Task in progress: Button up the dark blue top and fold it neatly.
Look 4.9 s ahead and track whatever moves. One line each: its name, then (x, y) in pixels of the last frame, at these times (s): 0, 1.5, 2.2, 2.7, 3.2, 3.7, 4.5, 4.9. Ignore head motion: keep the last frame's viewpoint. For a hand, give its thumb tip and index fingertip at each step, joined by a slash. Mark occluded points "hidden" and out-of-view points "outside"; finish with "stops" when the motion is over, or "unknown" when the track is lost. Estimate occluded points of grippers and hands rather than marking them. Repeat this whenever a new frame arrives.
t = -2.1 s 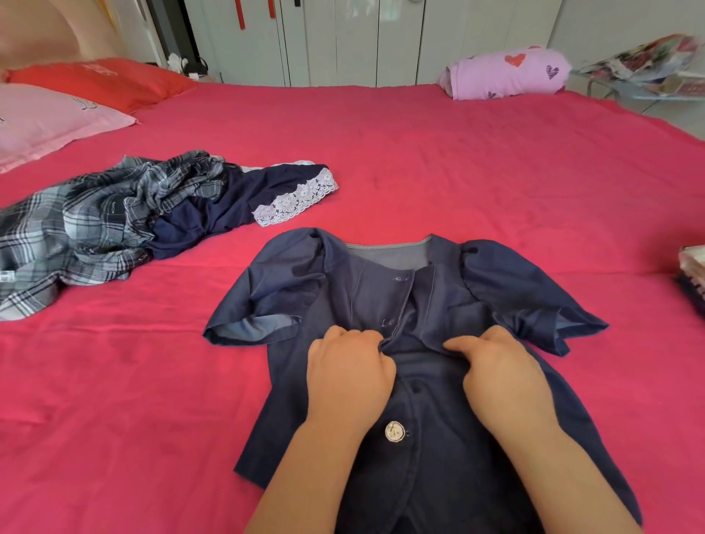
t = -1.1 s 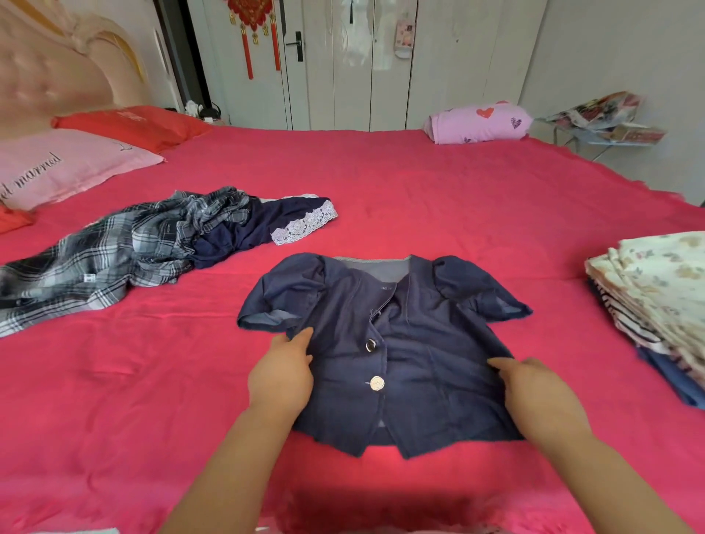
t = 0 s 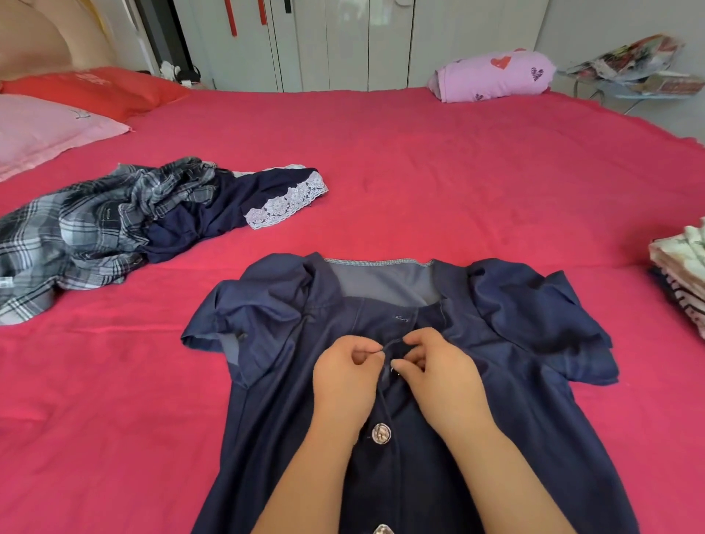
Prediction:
dark blue short-sleeved buttoned top: (399, 413) (404, 414) (397, 412) (399, 392) stops
left hand: (376, 353)/(382, 345) (388, 343)/(397, 347) (376, 334)/(377, 352) (390, 307)/(394, 305) (384, 298)/(391, 298) (392, 300)/(379, 289) (395, 302)/(401, 312) (346, 268)/(345, 260)
right hand: (394, 354)/(401, 331) (400, 342)/(388, 348) (409, 343)/(397, 353) (408, 309)/(405, 316) (399, 304)/(401, 303) (405, 309)/(403, 304) (407, 301)/(406, 298) (439, 290)/(421, 269)

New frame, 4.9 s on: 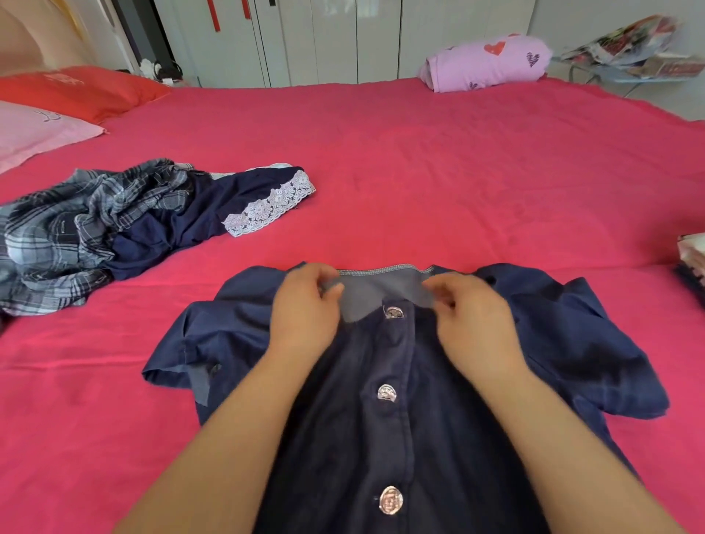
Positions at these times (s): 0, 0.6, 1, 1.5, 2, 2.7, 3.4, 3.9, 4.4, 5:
dark blue short-sleeved buttoned top: (397, 424) (393, 355) (387, 381) (391, 413) (421, 444) (414, 400) (380, 404) (372, 386) (337, 380) (289, 375)
left hand: (334, 282)/(333, 272) (244, 218)/(226, 213) (329, 319)/(321, 282) (311, 425)/(297, 364) (430, 392)/(414, 326) (437, 408)/(415, 345) (435, 405)/(415, 349) unknown
right hand: (441, 304)/(420, 280) (485, 227)/(498, 214) (426, 307)/(426, 276) (456, 415)/(451, 360) (555, 342)/(563, 300) (552, 265)/(534, 219) (451, 354)/(453, 313) (484, 267)/(481, 243) (456, 175)/(453, 184) (225, 256)/(223, 239)

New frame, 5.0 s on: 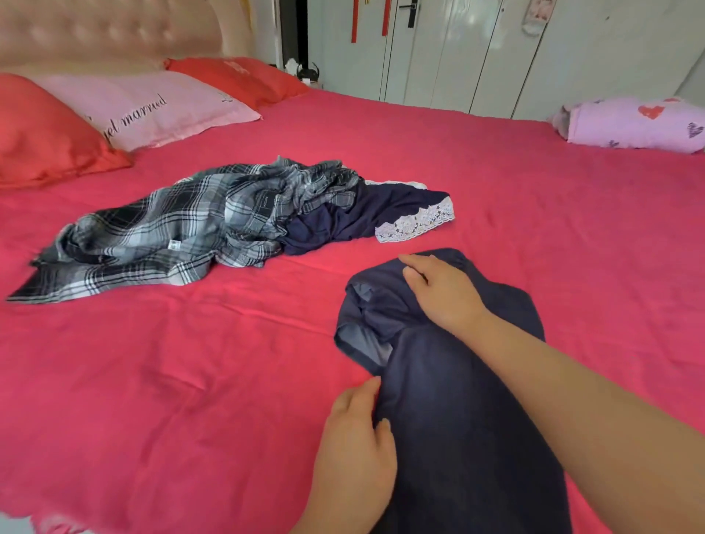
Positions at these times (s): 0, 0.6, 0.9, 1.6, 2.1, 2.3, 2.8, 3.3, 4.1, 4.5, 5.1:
dark blue short-sleeved buttoned top: (457, 391) (471, 433) (494, 474) outside outside (651, 462) (491, 389) (476, 397) (549, 419) outside outside
left hand: (381, 411)/(379, 359) (406, 454)/(386, 372) (394, 496)/(400, 419) outside (503, 498)/(425, 480) (469, 288)/(440, 310) (502, 350)/(492, 321) (453, 359)/(442, 318) (472, 341)/(458, 298) outside outside
right hand: (409, 266)/(403, 250) (477, 465)/(462, 407) outside outside outside (696, 368)/(680, 361) (512, 360)/(505, 328) (514, 377)/(522, 346) (601, 389)/(601, 340) outside outside

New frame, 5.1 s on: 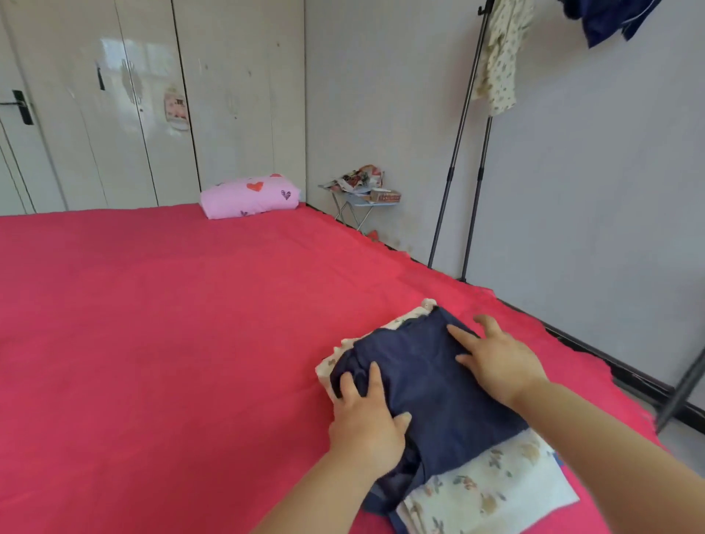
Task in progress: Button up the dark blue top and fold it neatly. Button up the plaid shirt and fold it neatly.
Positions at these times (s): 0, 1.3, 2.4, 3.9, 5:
dark blue short-sleeved buttoned top: (424, 396) (406, 395) stops
left hand: (400, 399)/(368, 354) (248, 453)/(242, 395) unknown
right hand: (455, 348)/(445, 321) (277, 434)/(285, 384) outside outside outside

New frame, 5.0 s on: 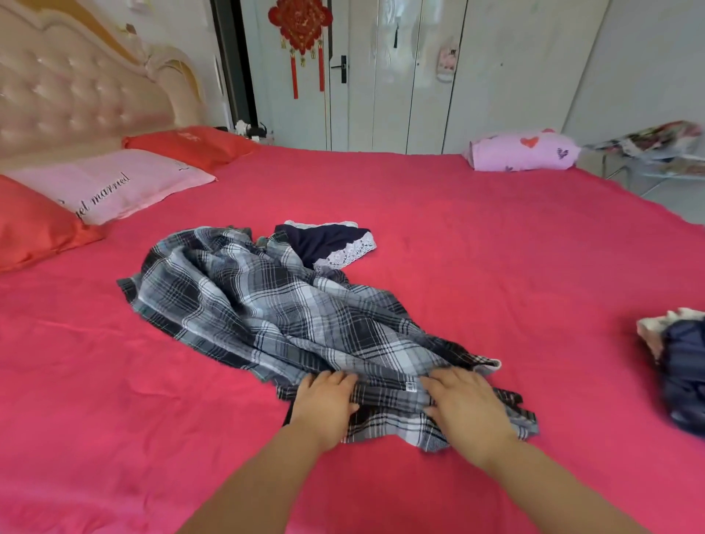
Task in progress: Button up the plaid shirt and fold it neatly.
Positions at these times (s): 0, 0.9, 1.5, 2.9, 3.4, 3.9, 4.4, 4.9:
gray and black plaid shirt: (308, 325) (405, 317) (510, 271) outside (633, 148) (438, 156) (525, 127) (510, 100)
left hand: (355, 396)/(355, 364) (527, 214)/(515, 203) outside unknown
right hand: (425, 413)/(419, 379) (554, 120)/(545, 105) outside unknown

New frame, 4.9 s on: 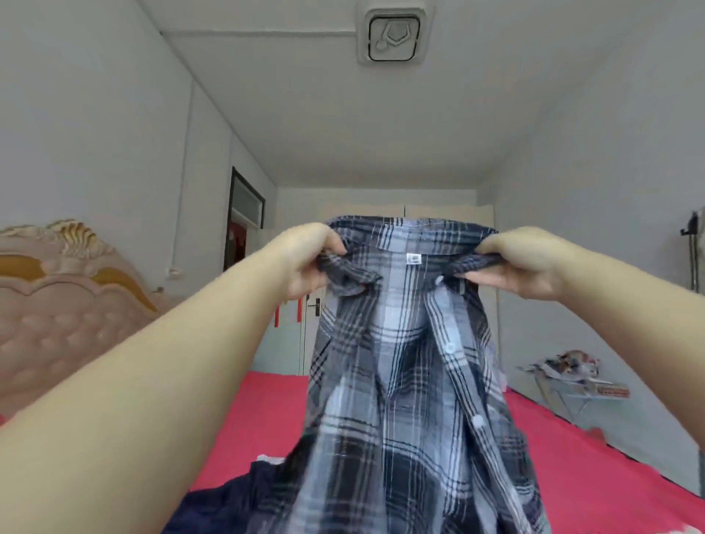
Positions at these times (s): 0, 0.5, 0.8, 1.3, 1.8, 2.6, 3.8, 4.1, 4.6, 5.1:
gray and black plaid shirt: (402, 396) (419, 370) (423, 361) (419, 437) (416, 525) outside outside stops
left hand: (337, 257)/(339, 246) (357, 182)/(324, 201) (352, 167)/(328, 193) (373, 324)/(340, 337) (383, 429)/(362, 435) outside/(383, 512) (389, 523)/(392, 521) (392, 524)/(395, 528) (394, 518)/(393, 516) (387, 520)/(391, 517)
right hand: (473, 255)/(462, 250) (476, 183)/(488, 197) (477, 172)/(491, 185) (436, 321)/(456, 332) (427, 433)/(441, 437) (413, 533)/(413, 518) outside outside/(399, 533) (396, 532)/(398, 532) (396, 528)/(397, 527)

